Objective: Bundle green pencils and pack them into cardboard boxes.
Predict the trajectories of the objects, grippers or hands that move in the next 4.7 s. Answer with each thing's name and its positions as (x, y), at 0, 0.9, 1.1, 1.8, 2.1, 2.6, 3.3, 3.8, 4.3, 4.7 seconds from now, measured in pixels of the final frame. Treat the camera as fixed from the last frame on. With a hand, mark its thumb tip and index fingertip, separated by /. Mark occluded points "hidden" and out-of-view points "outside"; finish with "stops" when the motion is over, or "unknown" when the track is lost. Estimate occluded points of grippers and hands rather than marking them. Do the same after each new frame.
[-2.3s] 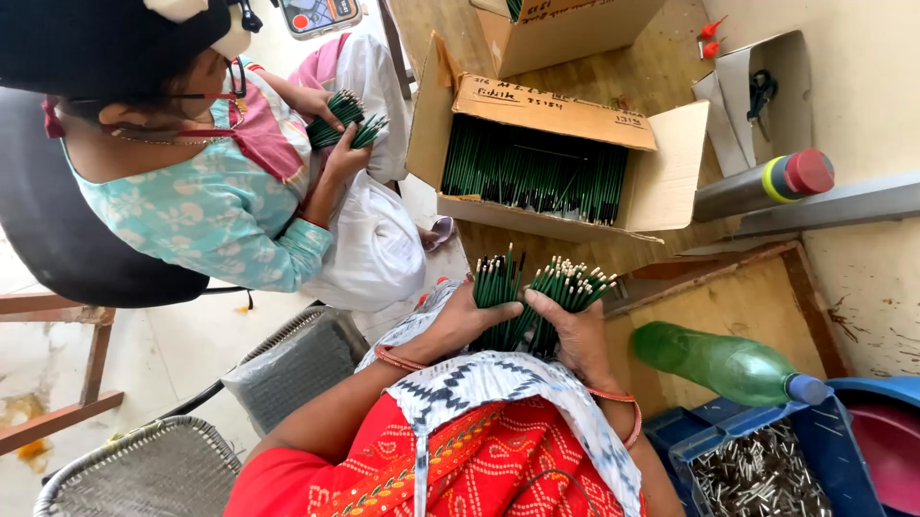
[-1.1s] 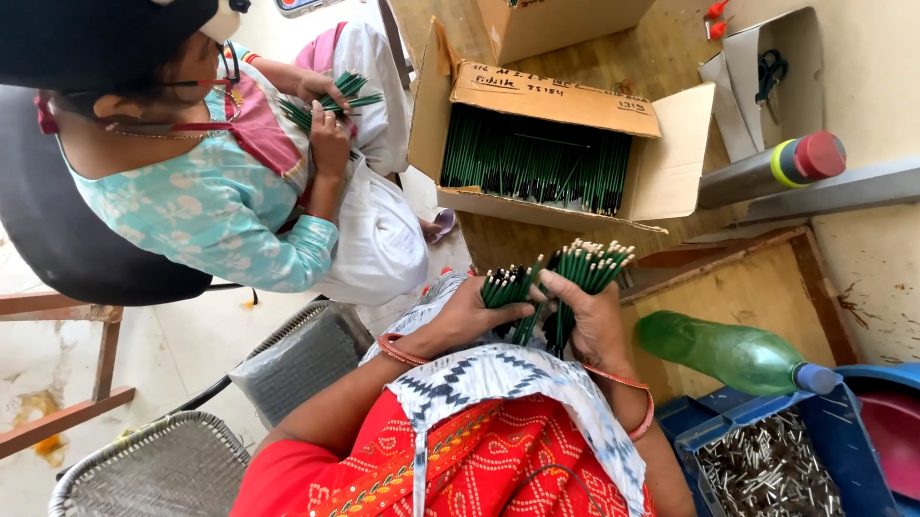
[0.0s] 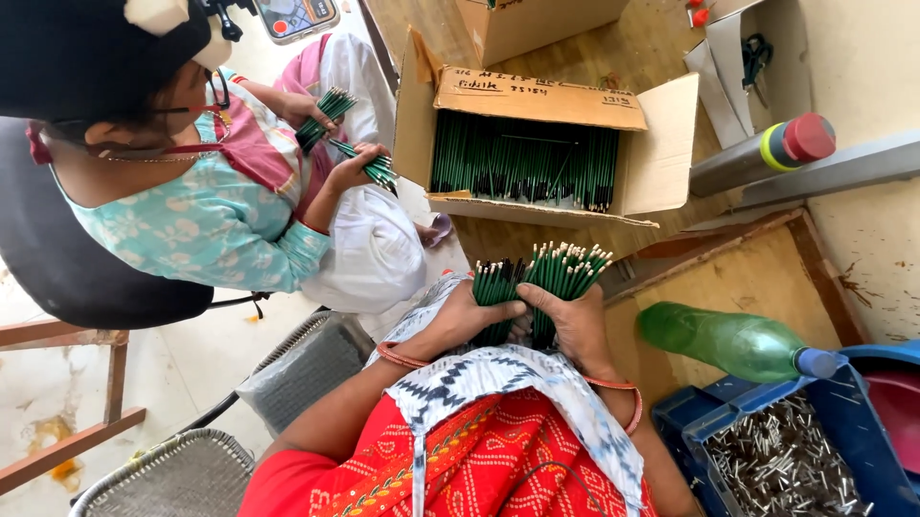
bundle of green pencils: (558, 284) (576, 289) (575, 287) (573, 283) (575, 282) (562, 265) (510, 329) (496, 321) (541, 292) (510, 310)
bundle of green pencils: (496, 293) (501, 291) (503, 289) (493, 286) (496, 288) (508, 289) (488, 264) (479, 268) (442, 294) (411, 299)
left hand: (517, 309)/(520, 304) (518, 307)/(526, 297) (517, 309)/(527, 297) (515, 303)/(522, 294) (514, 303)/(519, 292) (527, 314)/(534, 299) (517, 277)/(531, 279) (505, 279)/(518, 282) (460, 285)/(479, 284) (430, 292)/(445, 279)
right hand: (524, 289)/(531, 282) (549, 289)/(555, 270) (546, 287)/(554, 271) (535, 282)/(542, 273) (534, 282)/(545, 279) (535, 272)/(539, 251) (517, 317)/(505, 295) (498, 308)/(491, 282) (521, 295)/(522, 264) (490, 320)/(495, 292)

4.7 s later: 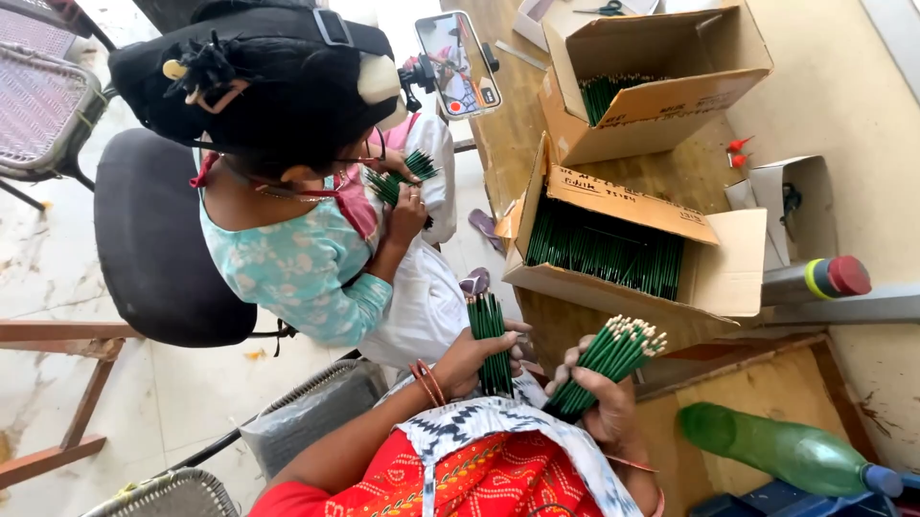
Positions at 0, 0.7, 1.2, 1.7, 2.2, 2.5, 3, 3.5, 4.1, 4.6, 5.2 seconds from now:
bundle of green pencils: (604, 365) (793, 12) (649, 94) (695, 74) (661, 104) (662, 91) (668, 94) (661, 105) hidden hidden hidden
bundle of green pencils: (490, 342) (485, 338) (494, 341) (466, 331) (457, 331) (451, 335) (453, 334) (457, 333) (458, 333) (457, 337) (454, 354)
left hand: (512, 337)/(523, 329) (507, 333)/(513, 328) (517, 336)/(523, 333) (489, 327)/(495, 324) (483, 330)/(489, 330) (478, 334)/(483, 332) (477, 332)/(482, 332) (479, 329)/(484, 331) (481, 329)/(487, 331) (481, 333)/(486, 334) (480, 351)/(486, 353)
right hand: (579, 372)/(582, 347) (756, 31)/(758, 18) (668, 105)/(662, 99) (676, 96)/(681, 99) (651, 128)/(668, 114) (665, 99)/(666, 107) (661, 108)/(683, 105) (643, 120)/(667, 120) (644, 121)/(665, 123) (629, 125)/(644, 116) (674, 95)/(677, 93)

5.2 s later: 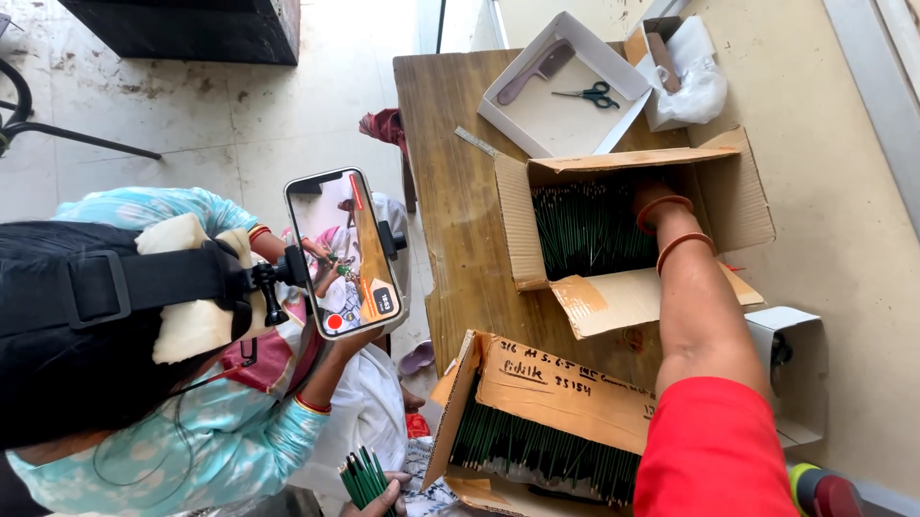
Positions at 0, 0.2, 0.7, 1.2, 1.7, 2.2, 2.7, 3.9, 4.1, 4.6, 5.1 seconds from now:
bundle of green pencils: (367, 484) (366, 480) (364, 476) (365, 476) (365, 473) (367, 473) (367, 474) (386, 466) (381, 479) outside outside
left hand: (396, 483)/(405, 479) (394, 478)/(404, 473) (391, 473)/(400, 466) (391, 472)/(400, 467) (390, 468)/(399, 463) (392, 466)/(401, 462) (390, 466)/(401, 461) (407, 470)/(419, 459) (404, 485)/(418, 466) outside/(411, 512) outside/(408, 513)
right hand: (639, 190)/(644, 186) (637, 196)/(636, 193) (607, 195)/(596, 184) (572, 266)/(572, 261) (612, 263)/(606, 266) (628, 261)/(625, 258) (622, 246)/(623, 242) (668, 186)/(662, 184) (648, 295)/(638, 290) outside outside/(397, 511)

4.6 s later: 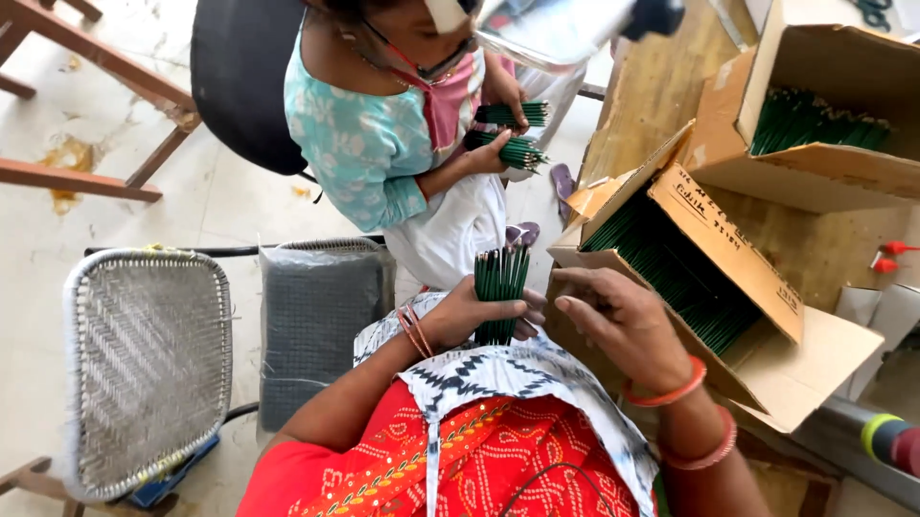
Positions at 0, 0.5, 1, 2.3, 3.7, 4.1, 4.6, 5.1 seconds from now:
bundle of green pencils: (499, 292) (497, 294) (491, 291) (506, 314) (482, 291) (536, 308) (565, 341) (553, 340)
left hand: (520, 310)/(538, 302) (515, 311)/(528, 306) (513, 296)/(527, 294) (518, 331)/(524, 337) (516, 283)/(532, 307) (546, 325)/(549, 334) (540, 362)/(536, 369) (535, 361)/(544, 359)
right hand: (562, 311)/(555, 283) (529, 295)/(530, 293) (531, 327)/(526, 304) (586, 316)/(566, 316) (583, 323)/(593, 316) (528, 361)/(520, 335) (559, 339)/(552, 336) (546, 339)/(541, 332)

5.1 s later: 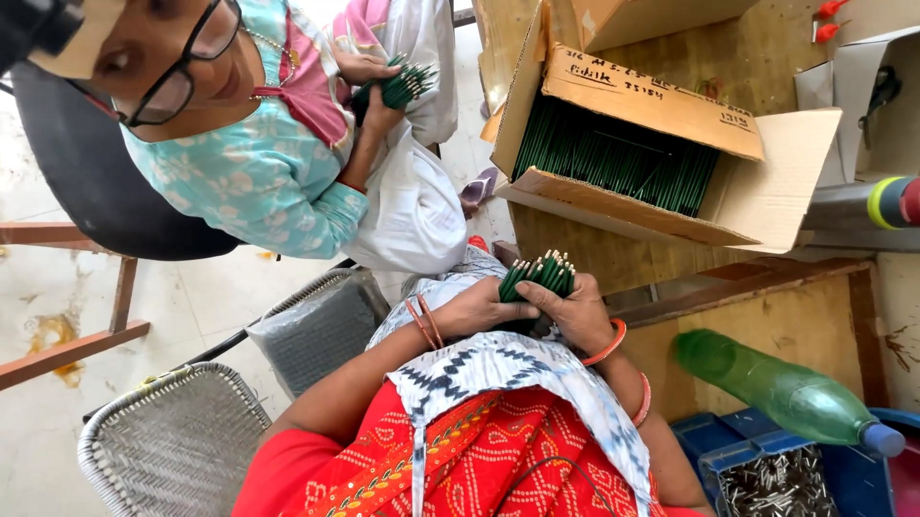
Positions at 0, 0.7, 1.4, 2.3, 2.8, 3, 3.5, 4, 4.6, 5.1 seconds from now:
bundle of green pencils: (538, 283) (543, 288) (548, 283) (553, 326) (547, 293) (608, 280) (697, 112) outside outside hidden
left hand: (531, 310)/(541, 304) (525, 296)/(519, 311) (524, 302)/(525, 318) (509, 255)/(519, 263) (542, 341)/(542, 303) (522, 266)/(545, 278) (514, 245)/(541, 254) (452, 259)/(469, 260) (458, 245)/(469, 243) (458, 216)/(472, 217)
right hand: (529, 287)/(522, 282) (537, 275)/(531, 273) (527, 278)/(524, 279) (532, 322)/(525, 294) (529, 291)/(526, 285) (591, 263)/(586, 265) (659, 140)/(657, 133) outside outside outside

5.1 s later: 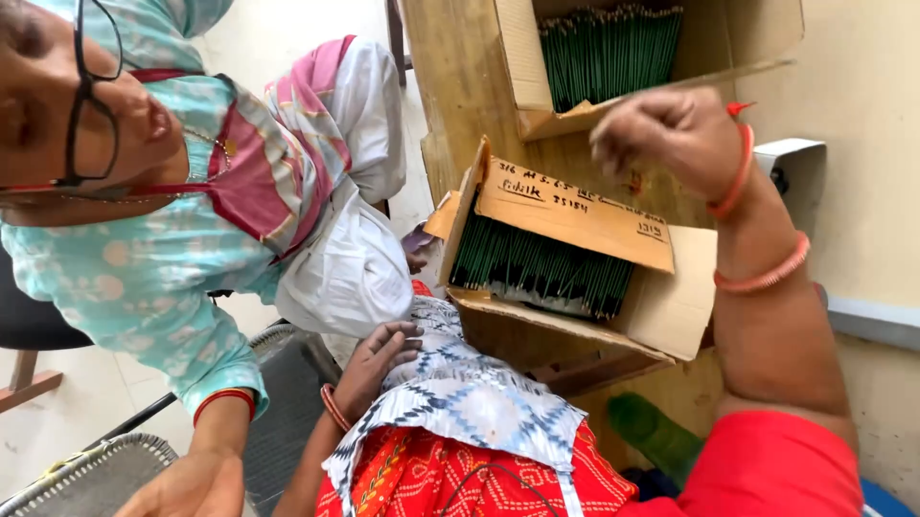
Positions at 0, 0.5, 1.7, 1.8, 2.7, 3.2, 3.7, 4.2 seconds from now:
bundle of green pencils: hidden hidden hidden hidden hidden hidden (622, 245) (640, 237)
cardboard box with handwritten flap: (552, 256) (552, 256) (552, 256) (552, 256) (552, 256) (565, 262) (568, 267) (568, 257)
left hand: (398, 334)/(413, 329) (405, 364)/(418, 356) (427, 359)/(439, 351) (426, 359)/(438, 349) (491, 404)/(503, 366) (489, 419)/(497, 386) (481, 428)/(491, 407) (479, 433)/(491, 413)
right hand: (618, 123)/(602, 140) (546, 281)/(548, 255) (605, 280)/(634, 272) (603, 262)/(633, 257) (583, 282)/(629, 266) (579, 245)/(600, 219) (595, 251)/(627, 233) (626, 255)/(651, 242)

